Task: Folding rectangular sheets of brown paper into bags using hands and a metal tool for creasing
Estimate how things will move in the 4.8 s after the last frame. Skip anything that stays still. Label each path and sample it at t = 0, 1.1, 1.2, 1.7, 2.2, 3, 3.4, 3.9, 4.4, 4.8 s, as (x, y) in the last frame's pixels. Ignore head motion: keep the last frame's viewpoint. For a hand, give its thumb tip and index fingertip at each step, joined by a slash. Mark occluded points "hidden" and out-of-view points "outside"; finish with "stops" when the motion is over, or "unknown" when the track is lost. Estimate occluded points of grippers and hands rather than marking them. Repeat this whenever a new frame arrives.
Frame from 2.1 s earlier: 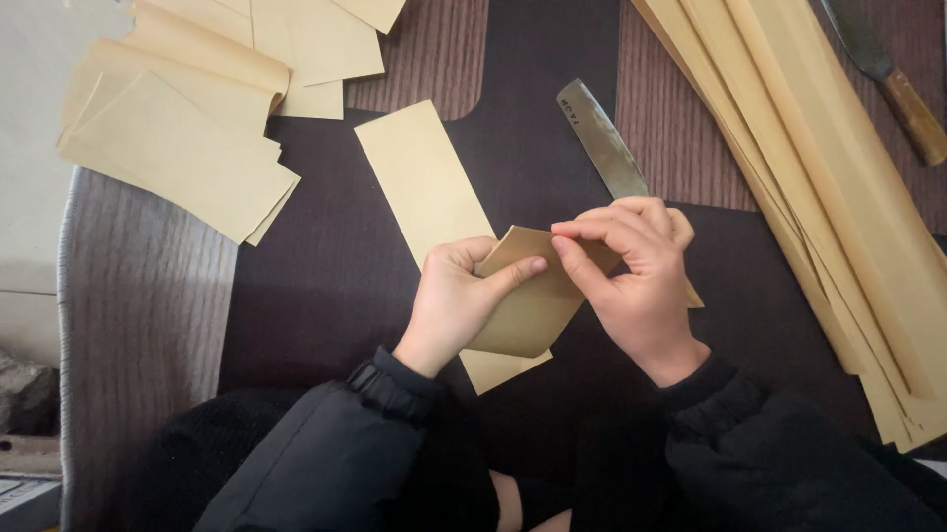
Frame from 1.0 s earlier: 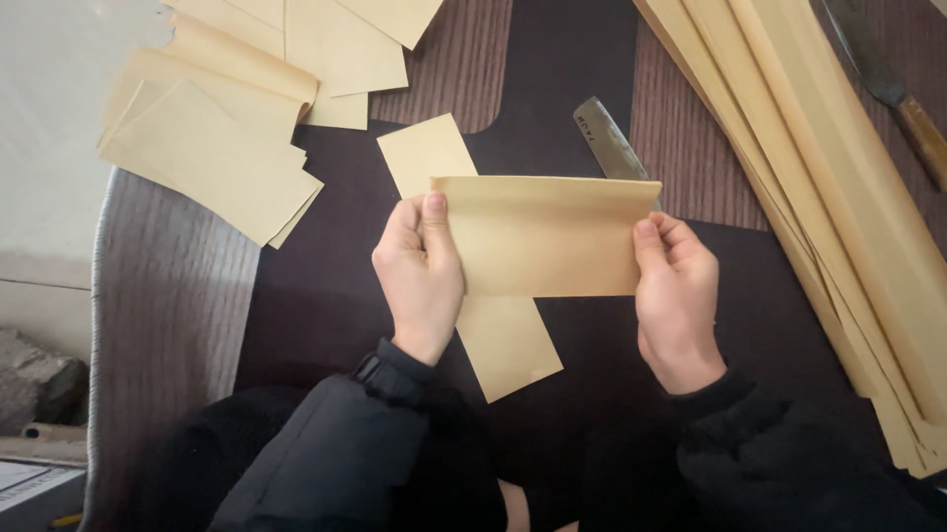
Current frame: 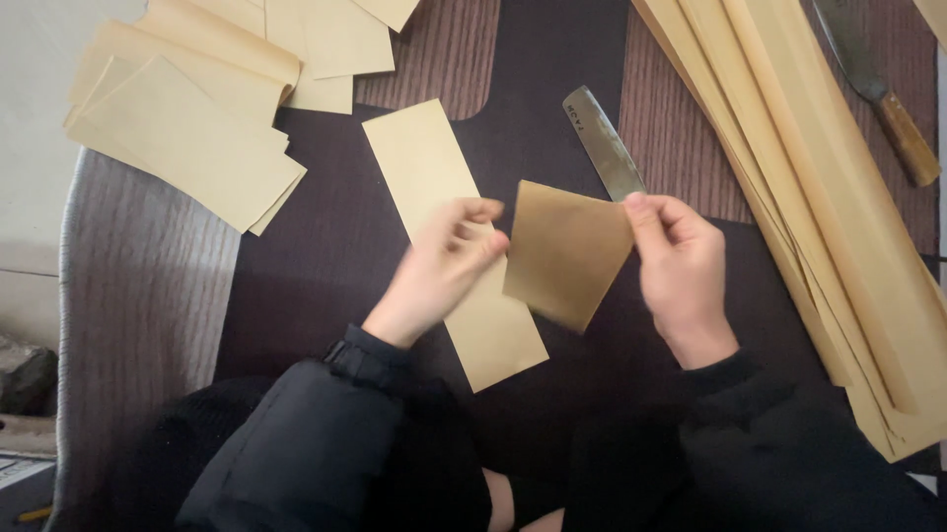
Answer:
cleaver knife with wooden handle: (626, 183) (563, 153) (565, 159) (552, 193) (549, 193) (642, 168) (610, 197) (626, 196) stops
short brown paper sheet: (565, 251) (401, 166) (397, 164) (465, 202) (475, 203) (155, 127) (211, 164) stops
short brown paper sheet: (453, 244) (453, 244) (453, 244) (453, 244) (453, 244) (453, 244) (453, 244) (455, 260) (584, 201) (497, 236)
left hand: (509, 238)/(496, 211) (355, 172)/(375, 164) (351, 171)/(370, 163) (422, 182)/(437, 172) (426, 191)/(448, 197) (124, 160)/(156, 159) (396, 185)/(371, 184) (444, 234)/(416, 235) (492, 246)/(502, 239) (490, 201)/(478, 200)
right hand: (631, 195)/(617, 211) (602, 219)/(621, 172) (604, 223)/(627, 175) (591, 240)/(605, 185) (583, 240)/(594, 193) (650, 212)/(682, 199) (611, 257)/(638, 220) (558, 334)/(568, 299) (577, 246)/(565, 254) (516, 330)/(513, 286)

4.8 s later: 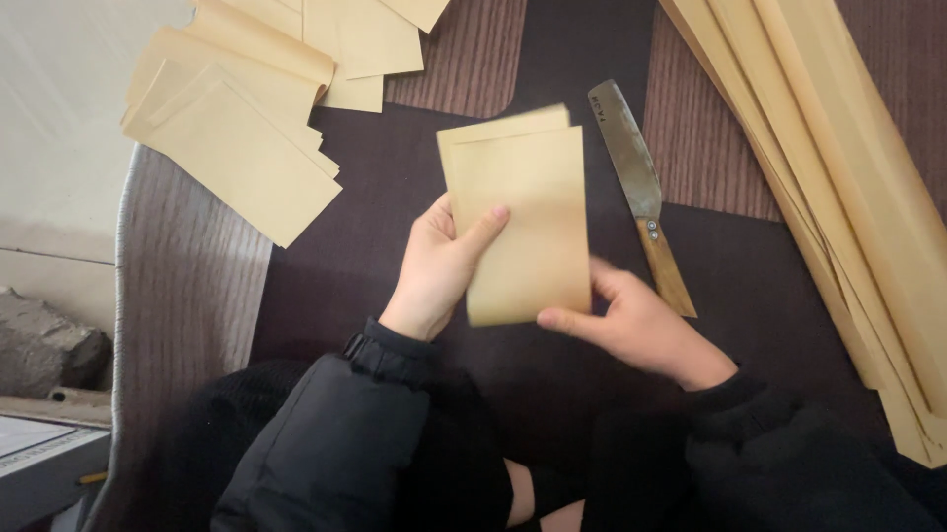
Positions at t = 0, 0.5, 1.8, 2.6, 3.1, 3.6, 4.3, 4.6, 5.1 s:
cleaver knife with wooden handle: (642, 192) (642, 192) (642, 192) (642, 192) (642, 192) (642, 192) (642, 192) (642, 192) (635, 142)
short brown paper sheet: (521, 222) (560, 269) (563, 283) (564, 217) (544, 212) (548, 322) (624, 223) (566, 201) (456, 140)
left hand: (511, 195)/(500, 195) (553, 253)/(549, 259) (562, 255)/(563, 262) (466, 174)/(472, 186) (419, 161)/(430, 205) (576, 286)/(533, 280) (604, 293)/(574, 208) (524, 204)/(535, 212) (416, 155)/(437, 163)
right hand: (535, 321)/(533, 279) (608, 221)/(624, 190) (606, 220)/(606, 212) (667, 197)/(660, 198) (657, 194)/(649, 193) (570, 248)/(567, 274) (705, 179)/(679, 194) (674, 197)/(669, 190) (641, 233)/(661, 211)

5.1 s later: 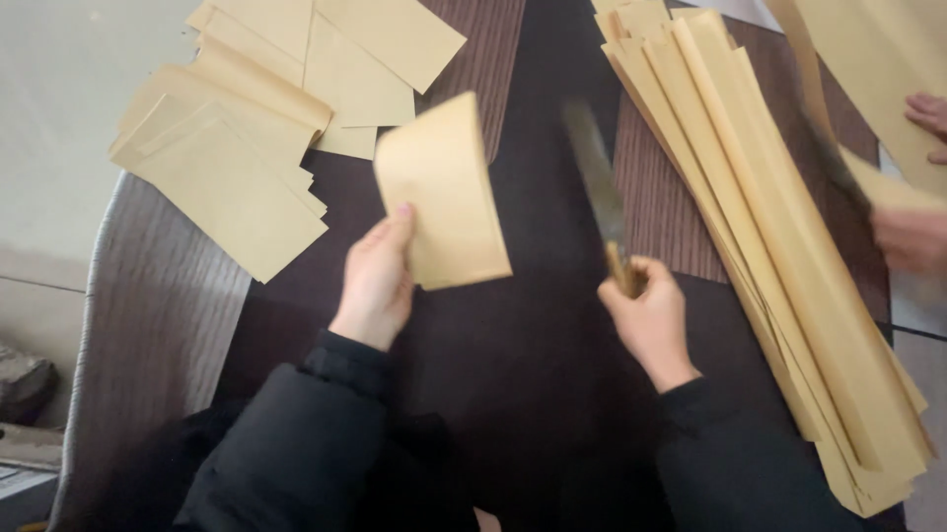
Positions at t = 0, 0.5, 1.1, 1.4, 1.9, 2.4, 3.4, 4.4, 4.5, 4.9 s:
cleaver knife with wooden handle: (608, 210) (581, 232) (555, 241) (586, 208) (619, 238) (603, 232) stops
short brown paper sheet: (444, 192) (408, 183) (496, 229) (508, 243) (235, 139) (265, 186) stops
long brown paper strip: hidden (798, 247) (798, 247) (798, 247) (798, 247) (796, 206) (821, 194) (534, 309) (547, 315) (545, 316)
left hand: (405, 203)/(423, 211) (372, 190)/(384, 198) (451, 229)/(450, 229) (459, 244)/(462, 239) (216, 192)/(216, 211) (208, 202)/(145, 182) (458, 298)/(459, 272) (478, 276)/(471, 230) (480, 284)/(481, 231) (487, 302)/(490, 251)
right hand: (608, 288)/(626, 269) (584, 283)/(599, 248) (585, 283)/(599, 247) (610, 257)/(627, 237) (625, 276)/(649, 263) (757, 232)/(753, 250) (834, 247)/(832, 246) (688, 261)/(638, 234) (730, 244)/(663, 216) (661, 240)/(640, 231)

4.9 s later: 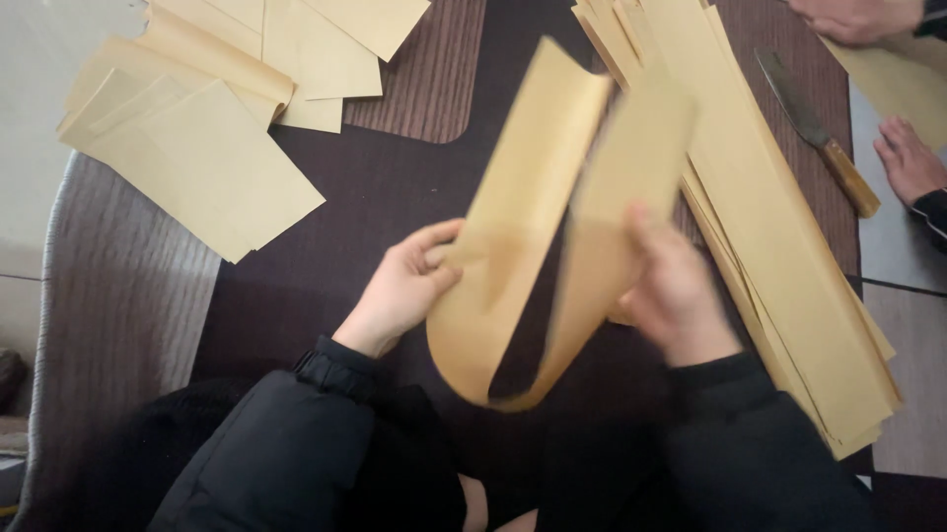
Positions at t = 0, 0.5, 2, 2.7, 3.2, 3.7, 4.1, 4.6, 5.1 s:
long brown paper strip: (511, 281) (576, 259) (505, 331) (501, 330) (495, 334) (492, 331) (494, 329) (496, 332) (480, 326)
left hand: (463, 276)/(464, 225) (502, 277)/(517, 249) (519, 252)/(515, 274) (517, 251)/(513, 278) (488, 240)/(496, 237) stops
right hand: (633, 204)/(613, 197) (613, 216)/(623, 201) (575, 237)/(574, 233) (570, 234)/(565, 239) (568, 237)/(565, 247) (571, 237)/(571, 252) (572, 235)/(574, 254) (577, 235)/(577, 257) (578, 228)/(587, 205)

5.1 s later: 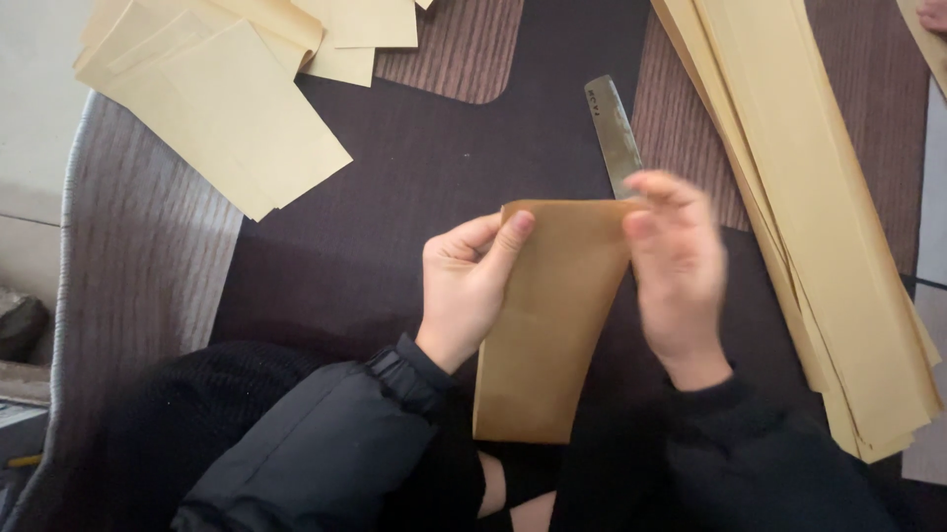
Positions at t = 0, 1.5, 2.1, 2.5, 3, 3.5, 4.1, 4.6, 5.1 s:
cleaver knife with wooden handle: (624, 168) (624, 168) (624, 168) (624, 168) (624, 168) (624, 168) (624, 168) (624, 168) (624, 200)
long brown paper strip: (547, 321) (671, 250) (634, 194) (635, 193) (607, 203) (589, 199) (517, 270) (570, 245) (511, 236)
left hand: (525, 217)/(534, 212) (447, 270)/(409, 274) (368, 132)/(384, 143) (370, 125)/(386, 149) (356, 123)/(381, 133) (356, 122)/(378, 125) (474, 179)/(488, 191) (528, 197)/(533, 179) (489, 170)/(490, 191)
right hand: (634, 209)/(644, 184) (924, 164)/(918, 175) (856, 199)/(845, 167) (811, 192)/(819, 170) (884, 167)/(841, 195) (848, 169)/(817, 213) (550, 271)/(549, 230) (604, 213)/(595, 225) (608, 273)/(639, 254)

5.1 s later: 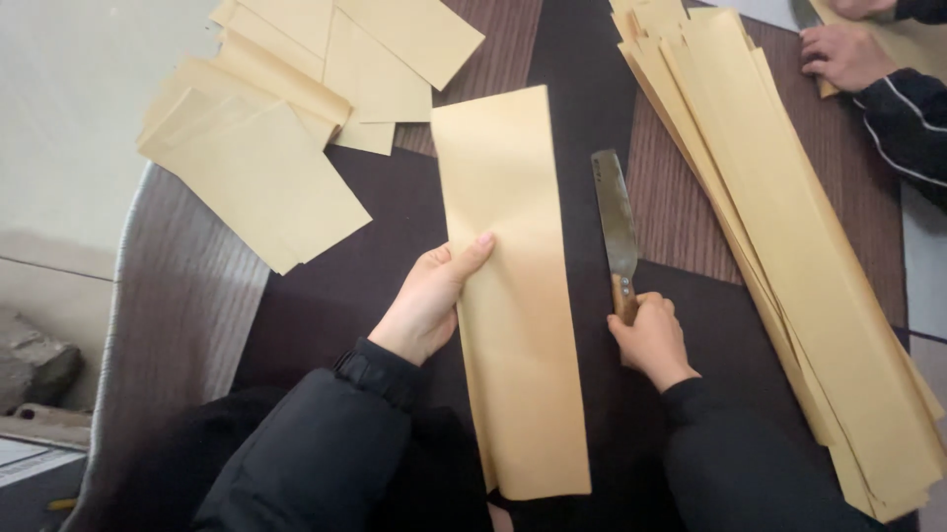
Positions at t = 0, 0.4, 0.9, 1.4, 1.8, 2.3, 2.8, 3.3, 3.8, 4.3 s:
cleaver knife with wooden handle: (621, 254) (603, 185) (587, 221) (595, 213) (591, 208) (599, 205) (624, 196) (652, 194) (676, 204) (707, 187)
long brown paper strip: (518, 288) (475, 260) (483, 276) (507, 297) (515, 274) (523, 263) (528, 248) (545, 236) (579, 254) (549, 271)
left hand: (498, 230)/(498, 247) (429, 202)/(447, 203) (468, 229)/(468, 210) (490, 249)/(509, 263) (487, 249)/(506, 236) (485, 250)/(492, 211) (481, 249)/(495, 217) (476, 242)/(496, 239) (528, 298)/(524, 269) (511, 278)/(506, 273)
right hand: (610, 322)/(639, 304) (623, 265)/(644, 226) (612, 289)/(631, 239) (617, 274)/(630, 231) (610, 278)/(621, 233) (621, 268)/(638, 224) (646, 259)/(668, 224) (679, 250)/(707, 229) (712, 249)/(746, 248) (725, 253)/(752, 230)

